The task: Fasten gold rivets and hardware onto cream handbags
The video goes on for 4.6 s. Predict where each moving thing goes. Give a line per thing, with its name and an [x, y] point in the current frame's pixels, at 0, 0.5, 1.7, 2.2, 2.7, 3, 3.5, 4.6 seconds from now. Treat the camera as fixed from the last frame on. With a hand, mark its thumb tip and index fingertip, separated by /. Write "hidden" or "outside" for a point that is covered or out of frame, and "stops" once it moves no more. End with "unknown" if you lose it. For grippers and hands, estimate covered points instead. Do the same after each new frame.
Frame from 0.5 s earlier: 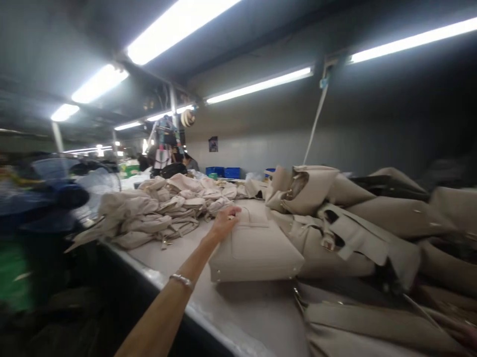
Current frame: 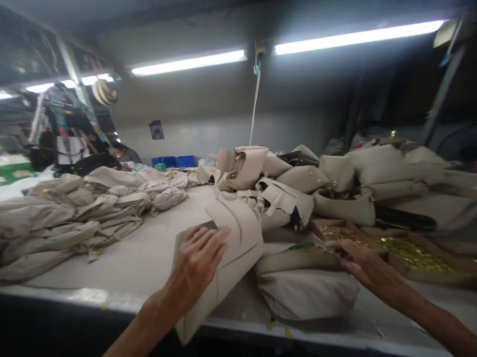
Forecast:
cream leather handbag: [218, 253] [247, 299] hidden [269, 317] [272, 321] [276, 322] [287, 325] [282, 337]
cream zippered fabric pouch: [307, 285] [303, 281] hidden [188, 218] [242, 255] [255, 275] [266, 265] [262, 292]
left hand: [223, 245]/[233, 233] [252, 234]/[265, 214] unknown
right hand: [341, 257]/[326, 248] [313, 265]/[300, 256] unknown

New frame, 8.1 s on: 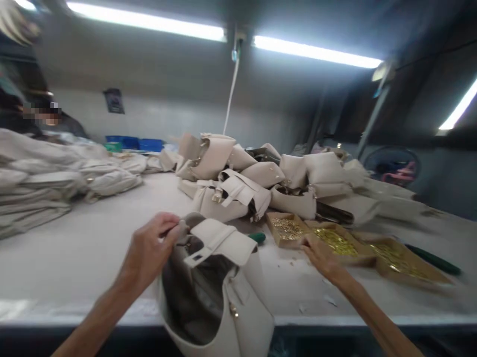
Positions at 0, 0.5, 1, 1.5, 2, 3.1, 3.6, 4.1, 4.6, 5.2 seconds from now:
cream leather handbag: [216, 293] [194, 299] [179, 290] [183, 288] [190, 288] [200, 295] [202, 285] [195, 280] [195, 274] [202, 278]
cream zippered fabric pouch: [195, 297] [190, 300] [183, 288] [187, 286] [189, 291] hidden hidden hidden hidden hidden
left hand: [183, 226]/[180, 225] [180, 224]/[180, 224] [170, 224]/[170, 224] [173, 224]/[175, 222] [171, 229]/[176, 225] [174, 229]/[181, 221] [175, 218]/[185, 217] [173, 219]/[184, 218] [172, 220]/[183, 217] [175, 223]/[184, 220]
right hand: [304, 245]/[301, 249] [181, 220]/[179, 224] [166, 220]/[175, 224] [170, 221]/[177, 224] [174, 222]/[177, 224] [191, 229]/[188, 231] [185, 235]/[181, 238] [181, 233]/[178, 237] [180, 232]/[183, 235] [184, 228]/[190, 230]

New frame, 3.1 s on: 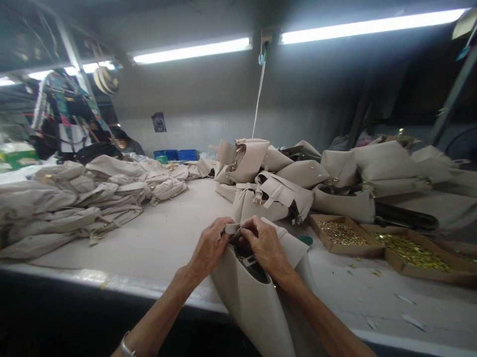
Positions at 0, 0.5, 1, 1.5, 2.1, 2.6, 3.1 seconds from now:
cream leather handbag: [261, 293] [261, 283] [254, 277] [253, 272] [258, 277] [248, 269] [227, 266]
left hand: [230, 230]/[234, 223] [229, 220]/[236, 219] [228, 221]/[235, 220] [226, 222]/[234, 219] [229, 225]/[234, 222] [225, 221]/[231, 208] [251, 214]/[256, 207]
right hand: [243, 231]/[242, 232] [240, 236]/[236, 238] [235, 233]/[233, 237] [234, 233]/[236, 235] [235, 229]/[241, 231] [261, 208]/[257, 204] [261, 241]/[260, 231]

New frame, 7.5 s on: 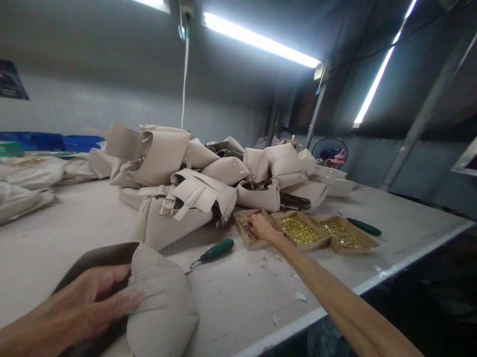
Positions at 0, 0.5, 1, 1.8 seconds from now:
cream leather handbag: hidden [127, 304] [119, 327] outside
right hand: [247, 228]/[250, 224] [251, 229]/[248, 228] [248, 307]/[243, 309] [192, 298]/[195, 301]

